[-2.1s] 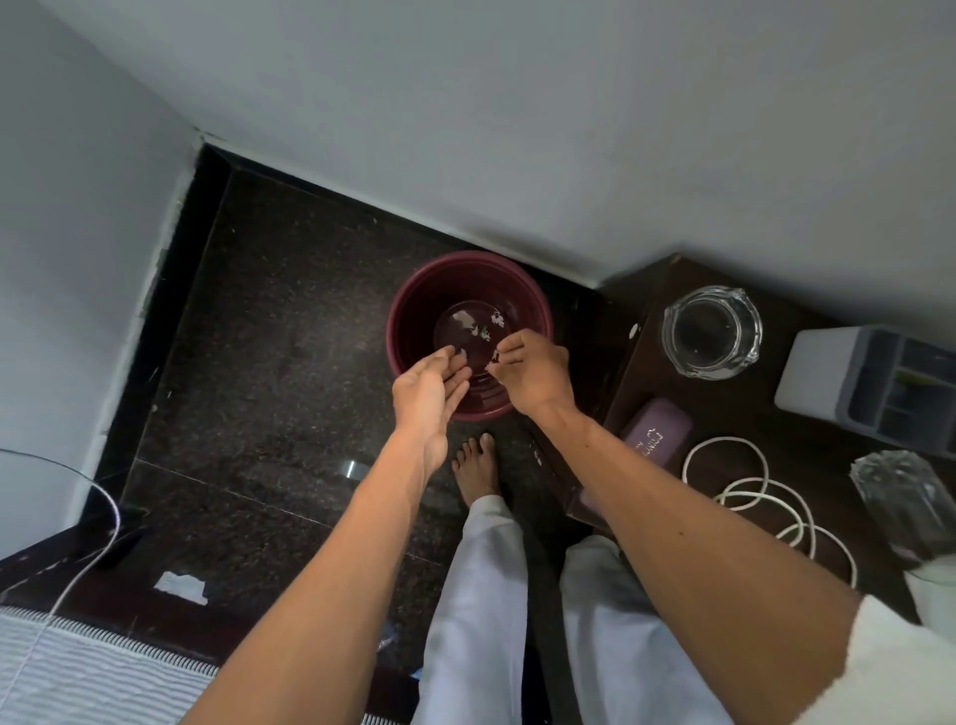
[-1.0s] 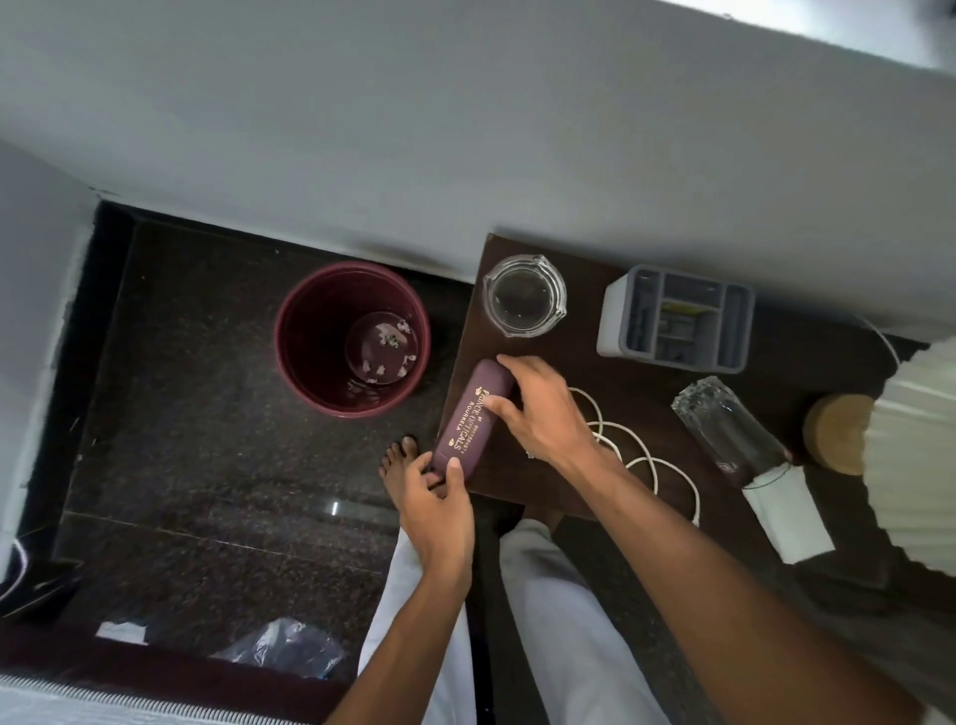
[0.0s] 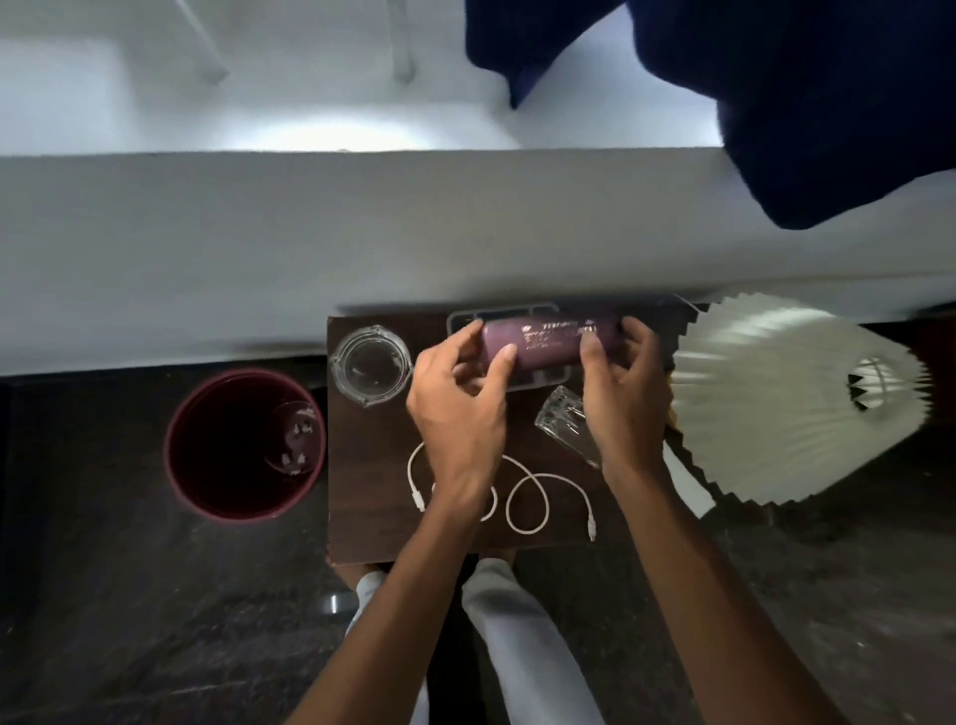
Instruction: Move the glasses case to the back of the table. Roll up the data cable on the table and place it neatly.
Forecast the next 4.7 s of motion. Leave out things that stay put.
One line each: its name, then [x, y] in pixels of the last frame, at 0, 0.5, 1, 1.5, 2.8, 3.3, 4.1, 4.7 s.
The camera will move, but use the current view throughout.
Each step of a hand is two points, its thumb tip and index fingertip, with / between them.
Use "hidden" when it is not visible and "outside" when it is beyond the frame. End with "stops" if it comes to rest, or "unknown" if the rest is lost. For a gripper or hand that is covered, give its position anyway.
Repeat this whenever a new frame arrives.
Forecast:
maroon glasses case: [551, 338] [593, 311] [619, 329] [611, 334] [621, 335] stops
white data cable: [508, 490] [508, 490] [508, 490] [508, 490] [508, 490] [494, 487] [523, 682] hidden
left hand: [507, 346]/[476, 317] [582, 305]/[569, 283] [596, 326]/[584, 324] [554, 348]/[556, 354] [452, 480]/[468, 473] [400, 528]/[416, 521] [380, 716]/[434, 635] unknown
right hand: [594, 336]/[620, 317] [612, 296]/[634, 300] [618, 316]/[645, 316] [617, 324]/[648, 337] [594, 412]/[603, 378] [573, 524]/[594, 516] outside/[533, 713] unknown

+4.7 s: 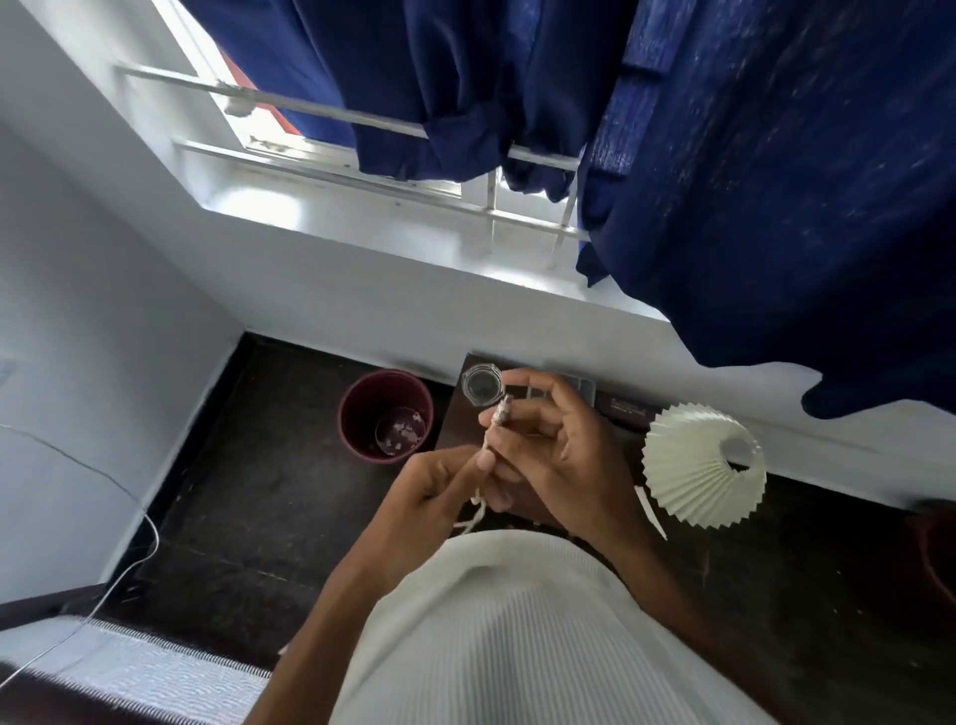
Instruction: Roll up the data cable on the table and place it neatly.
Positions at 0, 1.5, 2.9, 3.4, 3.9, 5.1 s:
white data cable: [487, 456] [260, 282] [443, 451] [503, 422] [454, 444] [374, 371]
left hand: [487, 442]/[514, 478] [6, 127]/[64, 246] [435, 309]/[469, 255] [491, 460]/[474, 548] [349, 351]/[261, 423] [368, 375]/[353, 449]
right hand: [492, 432]/[501, 379] [338, 382]/[328, 391] [427, 512]/[442, 531] [501, 396]/[519, 397] [480, 489]/[468, 493] [624, 386]/[609, 389]

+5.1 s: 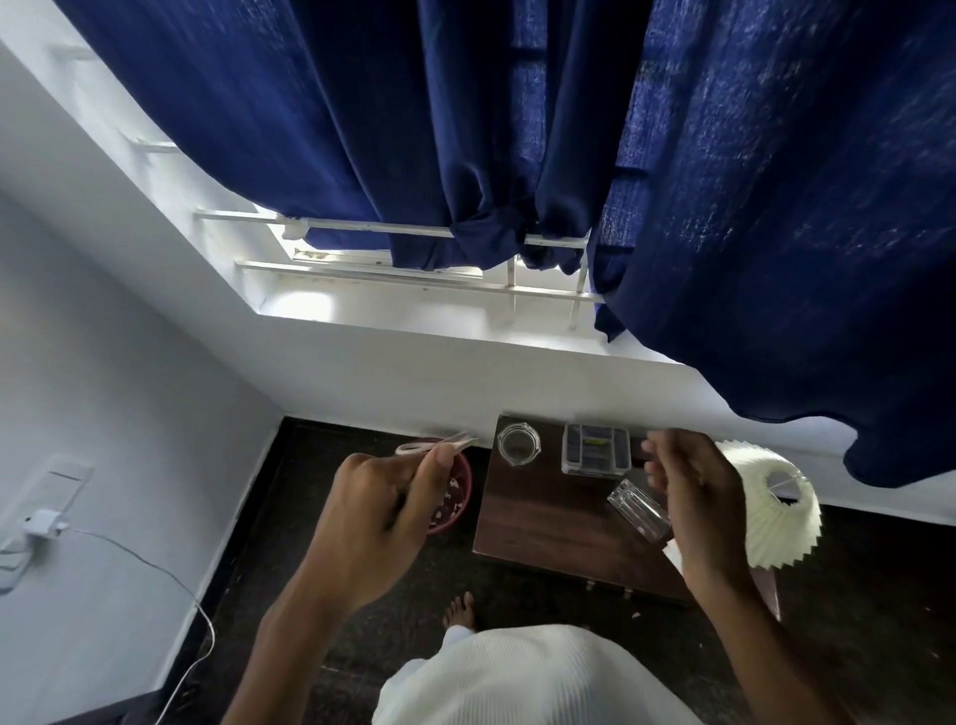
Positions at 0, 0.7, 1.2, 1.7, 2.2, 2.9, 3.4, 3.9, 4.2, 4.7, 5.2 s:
white data cable: [448, 445] [449, 503] [471, 476] [459, 422] [486, 469] [444, 455] [531, 440] [440, 459] [427, 501] [518, 490] [446, 469]
left hand: [449, 450]/[436, 516] [434, 503]/[392, 570] [399, 529]/[359, 569] [299, 411]/[311, 486] [442, 424]/[454, 501] [453, 421]/[459, 450] [523, 452]/[522, 523] [395, 396]/[440, 428] [414, 429]/[443, 455] [515, 513]/[516, 595] [406, 434]/[369, 504]
right hand: [661, 434]/[648, 438] [480, 514]/[478, 515] [513, 467]/[509, 396] [613, 419]/[605, 421] [488, 510]/[466, 451] [490, 505]/[487, 504] [506, 429]/[521, 384] [458, 532]/[470, 539] [471, 557]/[498, 561] [517, 455]/[530, 439] [457, 495]/[457, 474]

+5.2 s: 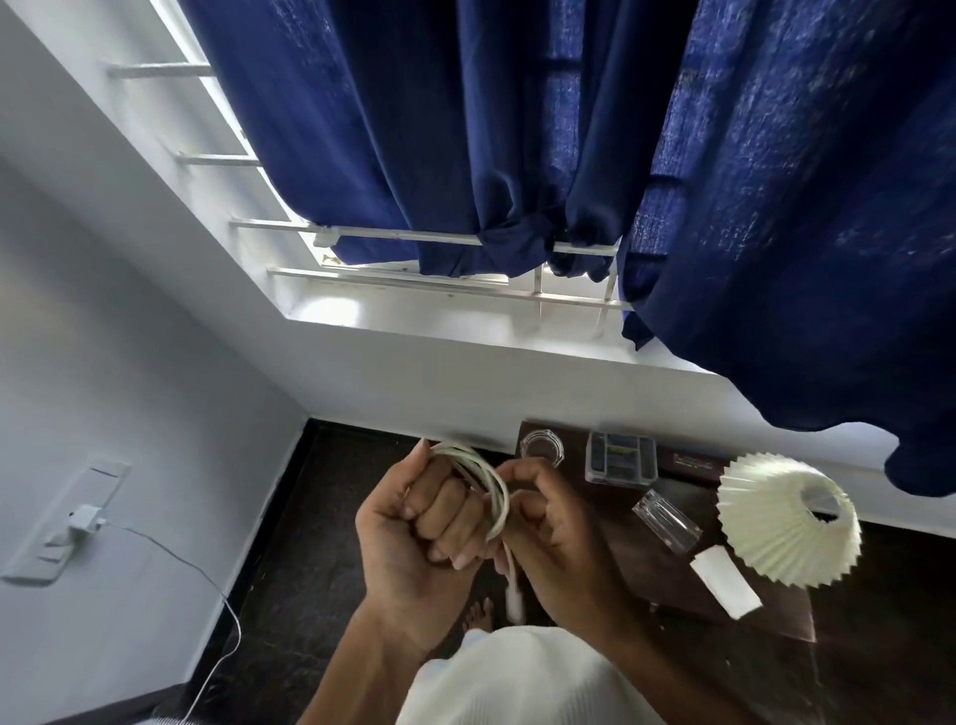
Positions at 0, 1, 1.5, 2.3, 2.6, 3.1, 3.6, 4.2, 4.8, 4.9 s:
white data cable: [481, 481] [501, 473] [517, 502] [547, 489] [539, 501] [507, 500] [514, 489] [498, 468] [500, 480] [518, 489]
left hand: [443, 446]/[406, 514] [461, 433]/[429, 504] [513, 471]/[489, 546] [561, 484]/[566, 491] [539, 475]/[543, 489] [511, 460]/[530, 471] [498, 450]/[530, 465] [473, 446]/[501, 447] [487, 487]/[498, 463] [504, 496]/[514, 473]
right hand: [491, 507]/[490, 486] [525, 529]/[522, 531] [508, 543]/[508, 512] [545, 495]/[601, 482] [518, 536]/[549, 486] [550, 510]/[523, 482] [536, 502]/[536, 480] [512, 475]/[518, 455] [516, 494]/[526, 474] [538, 504]/[545, 486]

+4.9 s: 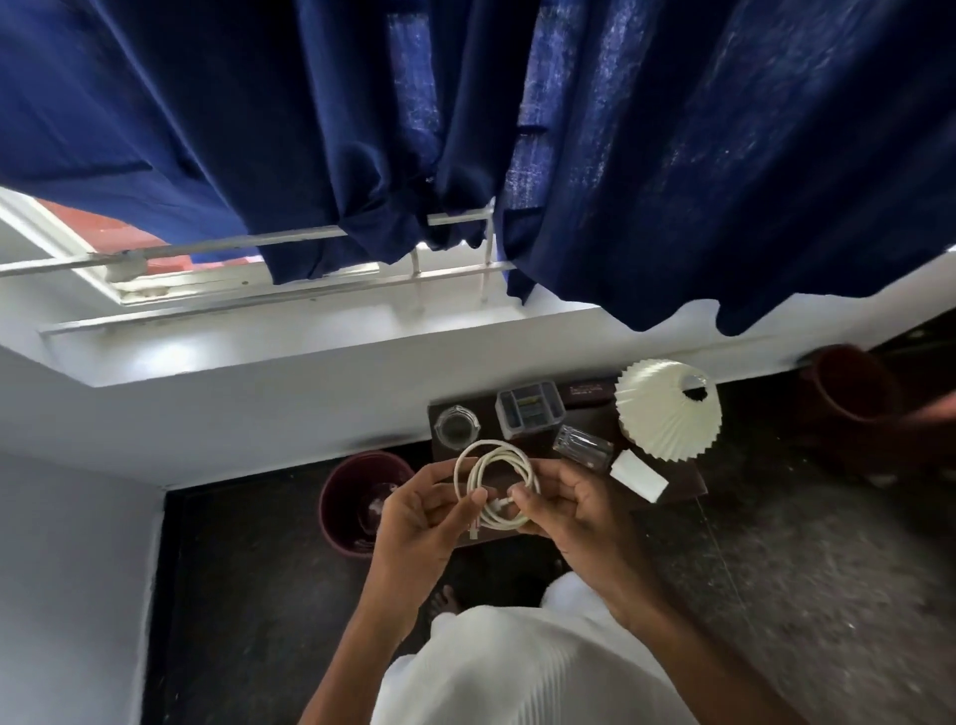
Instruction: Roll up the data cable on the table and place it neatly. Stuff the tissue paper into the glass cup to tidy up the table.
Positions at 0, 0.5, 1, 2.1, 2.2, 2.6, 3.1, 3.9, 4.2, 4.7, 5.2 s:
white data cable: [496, 486] [600, 456] [582, 422] [600, 414] [600, 415] [601, 414] [604, 419] [595, 418] stops
left hand: [482, 498]/[480, 470] [595, 463]/[590, 448] [581, 426]/[579, 421] [599, 415]/[591, 411] [599, 418]/[591, 412] [594, 419]/[584, 406] [591, 415]/[580, 412] [521, 422]/[511, 413] [508, 400]/[500, 409] [494, 411]/[487, 411] [579, 497]/[587, 492]
right hand: [517, 491]/[514, 470] [622, 457]/[615, 444] [592, 427]/[597, 418] [598, 509]/[600, 492] [595, 511]/[598, 493] [597, 502]/[600, 480] [598, 490]/[601, 473] [574, 423]/[574, 410] [553, 409]/[551, 399] [568, 418]/[570, 404] [644, 482]/[664, 474]

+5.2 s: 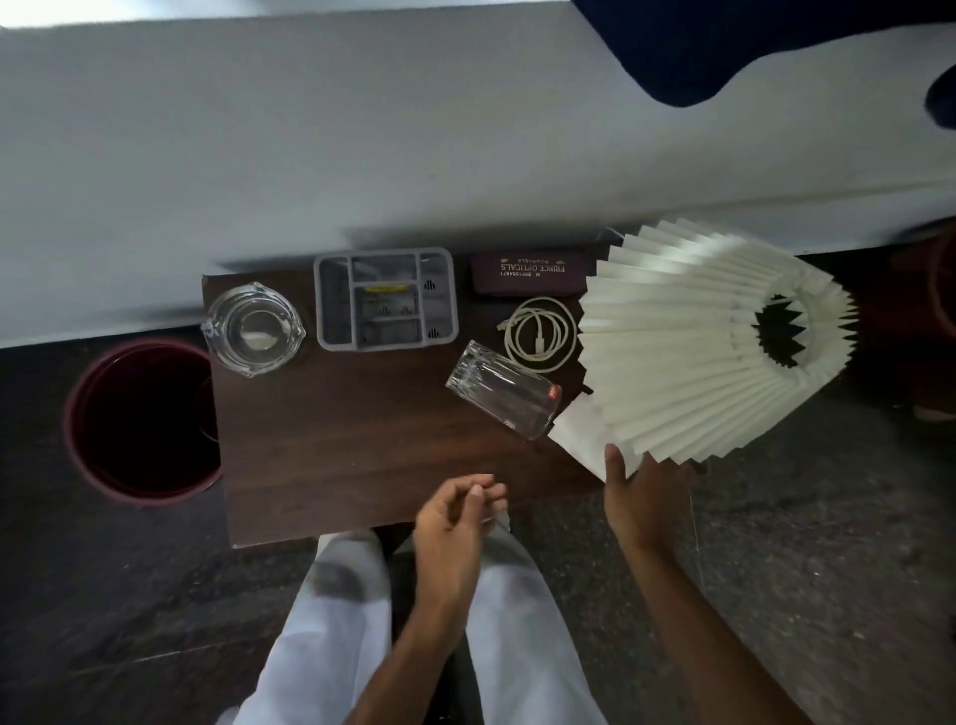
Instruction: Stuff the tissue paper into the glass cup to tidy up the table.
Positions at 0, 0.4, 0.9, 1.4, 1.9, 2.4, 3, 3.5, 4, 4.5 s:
folded white tissue paper: [589, 439] [570, 468] [495, 462] [441, 279] [456, 292] [439, 303] stops
clear drinking glass: [503, 389] [503, 389] [503, 389] [503, 389] [503, 389] [503, 389] [503, 389] [503, 389] [490, 388] [476, 420]
left hand: [474, 492]/[491, 483] [542, 482]/[541, 468] [464, 447]/[467, 453] [424, 313]/[426, 288] [428, 294]/[436, 284] [412, 287]/[452, 305] [378, 295]/[414, 294] [448, 397]/[460, 388] [456, 397]/[464, 393] [432, 446]/[438, 394]
right hand: [607, 455]/[647, 441] [575, 479]/[594, 462] [496, 464]/[512, 431] [450, 278]/[451, 250] [451, 291]/[454, 264] [447, 224]/[431, 292] [509, 261]/[465, 275] [509, 430]/[522, 374] [499, 438]/[517, 365] [465, 453]/[506, 389]

